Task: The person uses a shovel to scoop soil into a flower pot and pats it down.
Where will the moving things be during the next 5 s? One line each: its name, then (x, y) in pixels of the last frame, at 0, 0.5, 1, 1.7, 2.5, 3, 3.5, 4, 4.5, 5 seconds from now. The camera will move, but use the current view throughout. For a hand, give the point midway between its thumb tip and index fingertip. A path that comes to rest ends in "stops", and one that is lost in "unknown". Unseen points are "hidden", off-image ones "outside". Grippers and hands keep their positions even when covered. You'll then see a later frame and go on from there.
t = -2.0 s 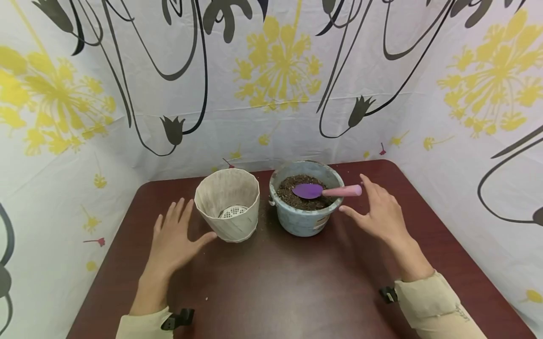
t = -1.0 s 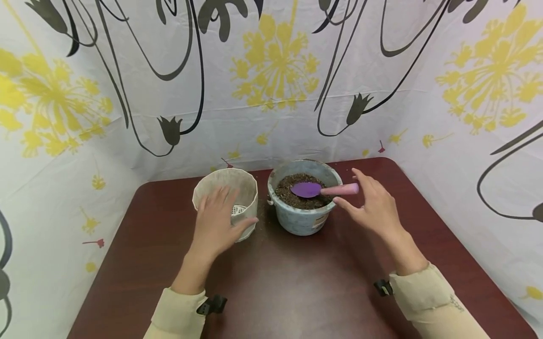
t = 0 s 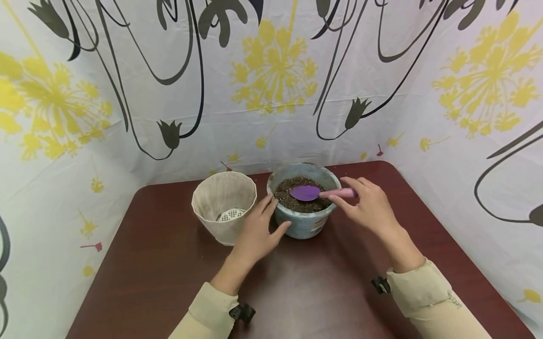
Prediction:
purple garden shovel with pink handle: (323, 194) (321, 193) (326, 181) (333, 182) (323, 199) (322, 197) (318, 199) (320, 196) (324, 194) (326, 194)
right hand: (343, 189) (344, 196) (349, 183) (347, 187) (336, 198) (335, 194) (331, 199) (337, 194) (345, 194) (345, 194)

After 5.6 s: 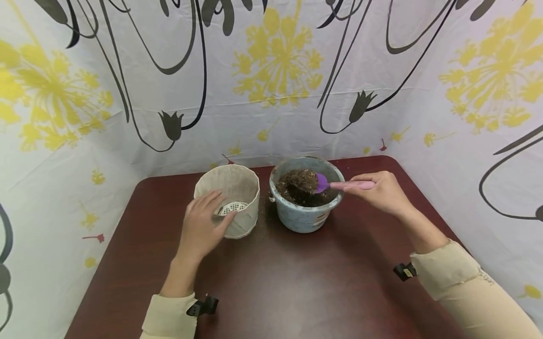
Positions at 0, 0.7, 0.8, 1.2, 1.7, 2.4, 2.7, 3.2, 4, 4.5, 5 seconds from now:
purple garden shovel with pink handle: (330, 186) (328, 179) (327, 179) (320, 178) (303, 177) (255, 178) (243, 182) (236, 182) (242, 178) (273, 169) (312, 168)
left hand: (237, 205) (223, 218) (220, 218) (209, 218) (203, 219) (201, 217) (199, 216) (200, 214) (210, 207) (249, 199) (288, 205)
right hand: (349, 185) (346, 180) (345, 179) (336, 177) (319, 176) (271, 176) (259, 181) (252, 183) (261, 181) (292, 169) (332, 170)

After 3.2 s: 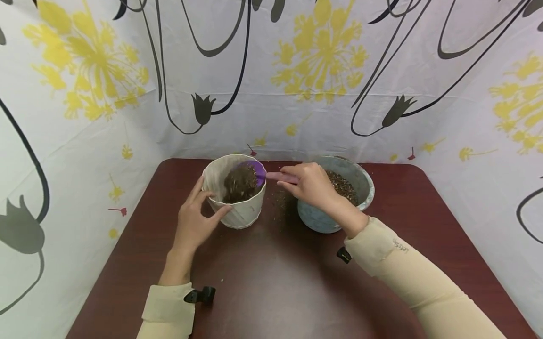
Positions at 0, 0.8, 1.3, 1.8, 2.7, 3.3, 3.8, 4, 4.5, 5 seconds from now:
purple garden shovel with pink handle: (267, 175) (274, 172) (308, 165) (347, 169) (352, 187) (373, 170) (363, 186) (358, 192) (357, 193) (355, 196)
left hand: (227, 203) (238, 197) (279, 193) (318, 204) (322, 201) stops
right hand: (283, 178) (293, 176) (327, 168) (369, 173) (370, 189) (390, 175) (378, 191) (378, 195) (374, 197) (371, 198)

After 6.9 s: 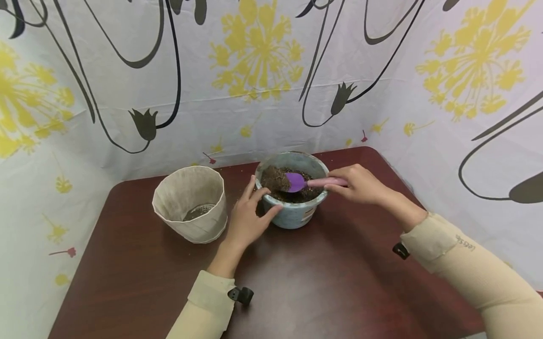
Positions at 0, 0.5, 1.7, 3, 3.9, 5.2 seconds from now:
purple garden shovel with pink handle: (308, 184) (313, 180) (292, 165) (232, 175) (225, 175) (307, 160)
left hand: (281, 200) (281, 200) (254, 190) (189, 214) (189, 216) (264, 196)
right hand: (332, 187) (337, 185) (316, 167) (254, 173) (250, 173) (332, 162)

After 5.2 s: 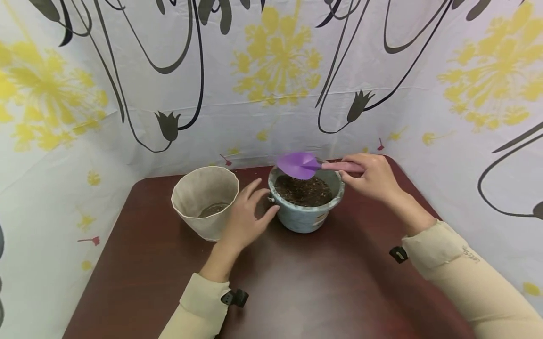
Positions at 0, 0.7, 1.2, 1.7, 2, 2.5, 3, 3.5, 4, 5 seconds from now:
purple garden shovel with pink handle: (322, 166) (319, 182) (337, 163) (334, 167) (337, 177) (331, 189) (335, 175) (331, 183) (322, 188) (315, 193)
left hand: (278, 199) (291, 201) (290, 200) (287, 197) stops
right hand: (346, 168) (333, 181) (348, 167) (344, 169) (350, 180) (347, 189) (350, 179) (348, 186) (345, 191) (337, 196)

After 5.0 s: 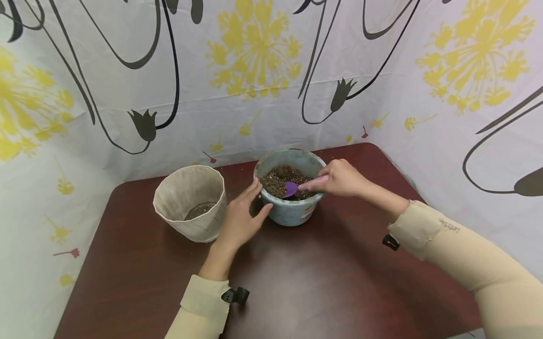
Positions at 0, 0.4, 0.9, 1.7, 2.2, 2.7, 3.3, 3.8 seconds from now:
purple garden shovel with pink handle: (301, 186) (303, 182) (310, 179) (315, 175) (311, 169) (293, 166) (266, 167) (238, 175)
left hand: (271, 193) (272, 194) (271, 193) (271, 193) (257, 188) (237, 189) (211, 194) (186, 201)
right hand: (324, 189) (322, 185) (326, 180) (332, 177) (327, 170) (308, 165) (287, 169) (259, 177)

